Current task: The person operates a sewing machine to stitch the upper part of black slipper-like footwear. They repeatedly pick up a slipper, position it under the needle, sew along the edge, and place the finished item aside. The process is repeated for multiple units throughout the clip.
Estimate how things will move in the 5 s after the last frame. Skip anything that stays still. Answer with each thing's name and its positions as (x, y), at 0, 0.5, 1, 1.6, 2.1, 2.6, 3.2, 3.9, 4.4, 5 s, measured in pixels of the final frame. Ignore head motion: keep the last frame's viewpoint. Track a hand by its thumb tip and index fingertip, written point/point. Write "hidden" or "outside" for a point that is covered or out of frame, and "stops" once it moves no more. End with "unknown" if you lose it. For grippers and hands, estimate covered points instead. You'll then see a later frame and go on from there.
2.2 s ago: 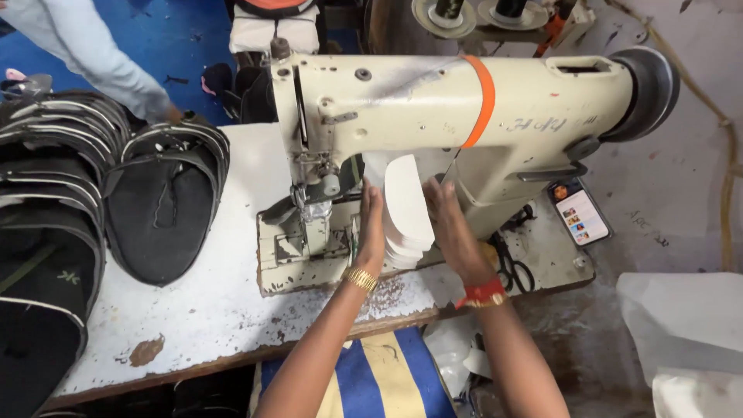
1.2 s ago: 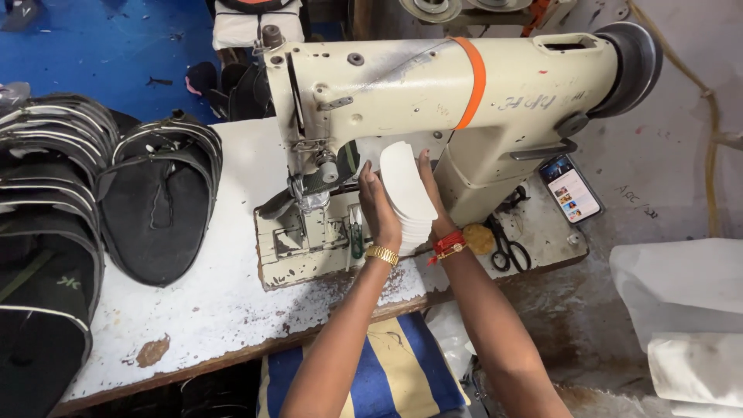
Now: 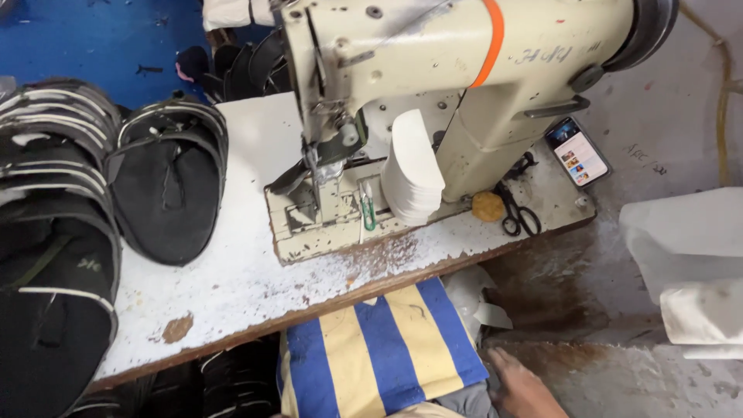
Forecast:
blue and yellow striped cloth: (377, 348) (376, 356) (395, 353) (402, 339) (347, 352) stops
black shoe upper with green trim: (52, 319) (52, 319) (52, 319) (52, 319) (52, 319) (70, 302) (265, 268) (263, 265) (254, 284) (271, 270)
single white stiffener piece: hidden hidden hidden hidden hidden (410, 144) (412, 131) (302, 308) (321, 301) (286, 250)
right hand: (495, 395)/(492, 348) (531, 370)/(526, 354) (524, 343)/(514, 340) (481, 297)/(487, 295) (522, 222)/(523, 217) (405, 164)/(438, 147) (417, 160)/(431, 120) (309, 303)/(307, 307) (331, 293)/(322, 294) (304, 276)/(292, 241)

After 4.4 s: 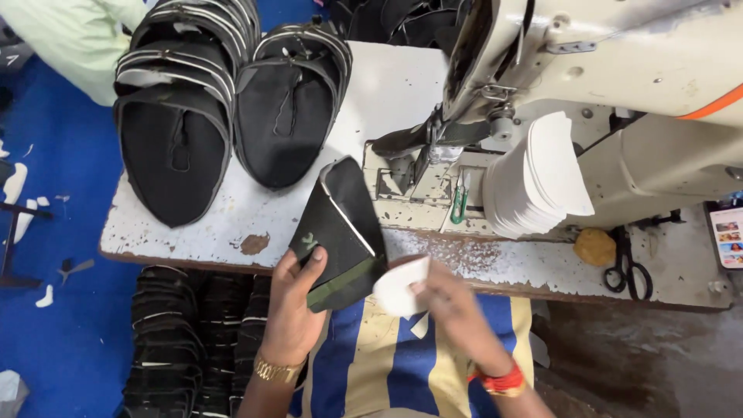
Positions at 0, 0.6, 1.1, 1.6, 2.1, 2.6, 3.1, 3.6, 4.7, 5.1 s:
stack of white stiffener pieces: (537, 179) (537, 179) (537, 179) (537, 179) (537, 179) (537, 179) (537, 179) (537, 179) (537, 179) (583, 175)
black shoe upper with green trim: (340, 238) (367, 233) (378, 242) (402, 205) (412, 182) (400, 174) (376, 171) (301, 147) (274, 185) (274, 185)
single white stiffener piece: (401, 287) (389, 224) (395, 228) (441, 207) (452, 188) hidden hidden hidden hidden hidden
left hand: (321, 253)/(327, 239) (350, 242)/(358, 221) (353, 240)/(368, 224) (413, 183)/(412, 162) (427, 164)/(428, 140) (423, 151)/(429, 132) (398, 167)/(392, 140) (341, 229)/(315, 216) (487, 222)/(468, 184) (533, 187)/(517, 164)
right hand: (414, 284)/(403, 279) (398, 260)/(398, 216) (390, 281)/(393, 221) (423, 246)/(433, 194) (430, 222)/(445, 173) (518, 248)/(514, 207) unknown

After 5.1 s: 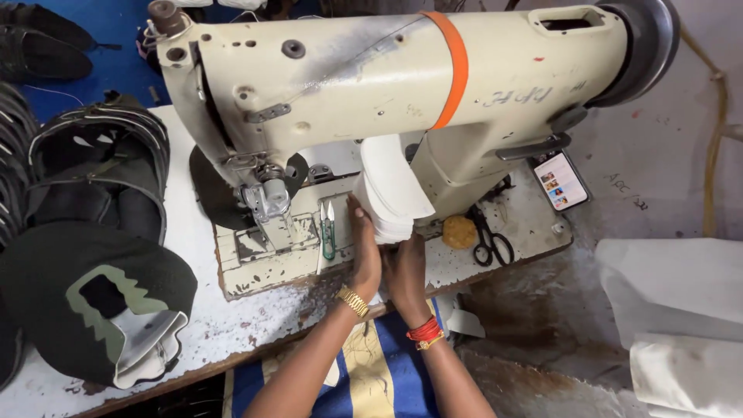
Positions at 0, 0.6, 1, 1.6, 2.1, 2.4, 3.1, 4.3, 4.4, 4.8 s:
small metal bobbin: hidden hidden hidden hidden hidden hidden (263, 213) (246, 209) (240, 219) (288, 240)
left hand: (360, 214)/(349, 195) (361, 218)/(350, 202) (245, 294)/(240, 279) (260, 293)/(249, 277) (255, 296)/(244, 280) (253, 298)/(242, 282) stops
right hand: (381, 250)/(397, 226) (397, 271)/(420, 237) (307, 239)/(295, 227) (282, 199)/(279, 196) (294, 201)/(287, 198) (299, 192)/(295, 187) (298, 203)/(288, 195) (240, 224)/(244, 215) (242, 232)/(239, 218) (308, 269)/(294, 257)

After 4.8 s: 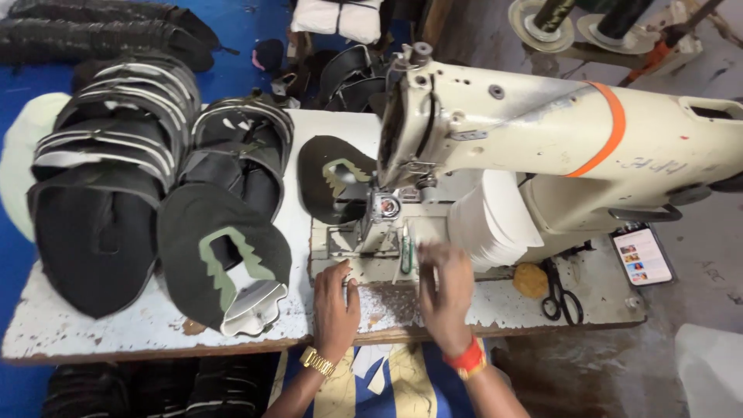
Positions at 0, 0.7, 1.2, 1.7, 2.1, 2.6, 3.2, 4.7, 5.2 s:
small metal bobbin: (413, 236) (449, 279) (449, 279) (449, 279) (449, 279) (449, 279) hidden hidden hidden
left hand: (352, 282)/(347, 262) (359, 278)/(355, 262) (357, 282)/(350, 264) (368, 288)/(364, 271) (482, 360)/(492, 361) (488, 336)/(488, 360) (416, 337)/(392, 358) (368, 300)/(347, 313) (368, 300)/(347, 314)
right hand: (426, 267)/(422, 252) (606, 235)/(599, 240) (591, 225)/(588, 222) (644, 205)/(632, 216) (709, 369)/(680, 381) (518, 364)/(516, 353) (443, 288)/(439, 273) (587, 232)/(581, 227) (575, 230)/(583, 229)

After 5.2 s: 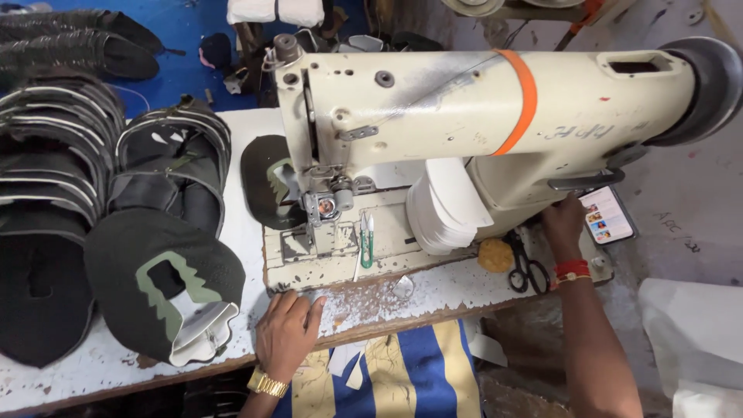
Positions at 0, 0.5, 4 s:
left hand: (323, 300)/(303, 318) (326, 301)/(307, 320) (352, 334)/(346, 337)
right hand: (542, 196)/(551, 194) (537, 194)/(544, 187) (560, 202)/(557, 205)

